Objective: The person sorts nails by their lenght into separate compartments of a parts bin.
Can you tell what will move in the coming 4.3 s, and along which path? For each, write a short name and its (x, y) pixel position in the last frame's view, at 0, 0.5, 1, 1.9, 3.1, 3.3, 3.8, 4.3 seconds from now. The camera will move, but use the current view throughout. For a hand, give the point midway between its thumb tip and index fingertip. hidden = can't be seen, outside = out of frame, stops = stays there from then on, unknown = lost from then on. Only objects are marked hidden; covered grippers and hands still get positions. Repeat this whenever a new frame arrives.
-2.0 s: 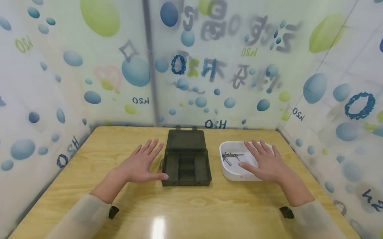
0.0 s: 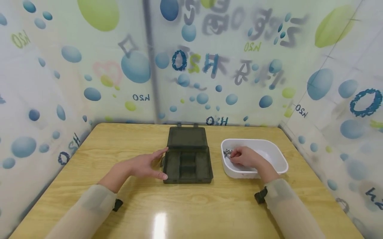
long metal nail: hidden hidden (229, 150) (190, 148) (174, 163) (169, 170) stops
right hand: (227, 161) (229, 160) (227, 151) (186, 153) (170, 161) (176, 159) (221, 148) (228, 158)

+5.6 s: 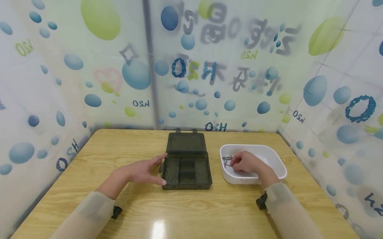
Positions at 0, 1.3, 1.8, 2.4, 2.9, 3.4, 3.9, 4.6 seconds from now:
long metal nail: hidden (203, 147) (177, 157) (174, 164) (171, 174) stops
right hand: (229, 168) (199, 151) (174, 157) (170, 168) (181, 162) (223, 156) (225, 162) (225, 164)

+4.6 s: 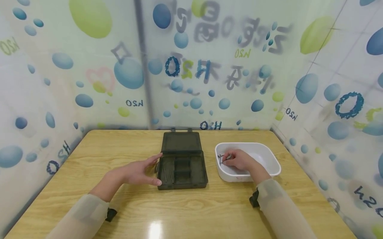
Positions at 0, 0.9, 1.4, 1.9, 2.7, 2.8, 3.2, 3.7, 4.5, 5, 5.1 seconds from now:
long metal nail: hidden (227, 153) (213, 150) (188, 154) (172, 167) (172, 167) (172, 168) (170, 173) stops
right hand: (221, 163) (222, 153) (206, 153) (184, 157) (169, 166) (169, 166) (168, 165) (171, 165) (224, 158) (226, 162) (225, 162)

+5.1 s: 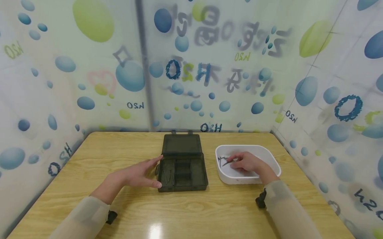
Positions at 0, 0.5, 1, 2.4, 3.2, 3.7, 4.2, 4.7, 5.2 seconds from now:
long metal nail: hidden hidden hidden (228, 153) (194, 154) (174, 166) (171, 170) (171, 173) (169, 177)
right hand: (226, 164) (227, 165) (228, 165) (223, 154) (191, 156) (170, 165) (167, 168) (167, 168) (182, 164)

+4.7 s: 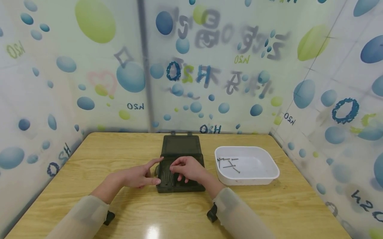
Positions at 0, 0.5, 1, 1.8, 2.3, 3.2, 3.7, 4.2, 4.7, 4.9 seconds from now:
long metal nail: (229, 167) (229, 167) (229, 167) (228, 165) (230, 164) (230, 165) (240, 156) (226, 150) (202, 155) (191, 161)
right hand: (167, 169) (183, 165) (221, 162) (231, 165) (232, 166) (232, 165) (233, 159) (224, 156) (200, 159) (189, 162)

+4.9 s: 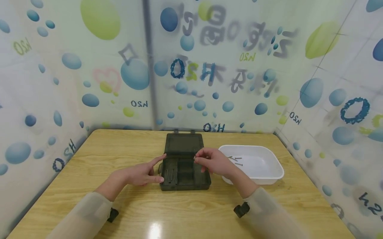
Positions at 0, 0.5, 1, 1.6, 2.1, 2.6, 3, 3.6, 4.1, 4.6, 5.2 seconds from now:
long metal nail: (194, 159) (177, 166) (177, 166) (174, 175) stops
short metal nail: hidden hidden hidden hidden hidden hidden hidden hidden (224, 160) (224, 159) (219, 150)
right hand: (192, 160) (173, 168) (173, 169) (177, 169) (215, 155) (220, 163) (220, 163) (221, 163) (221, 164) (222, 161) (218, 154)

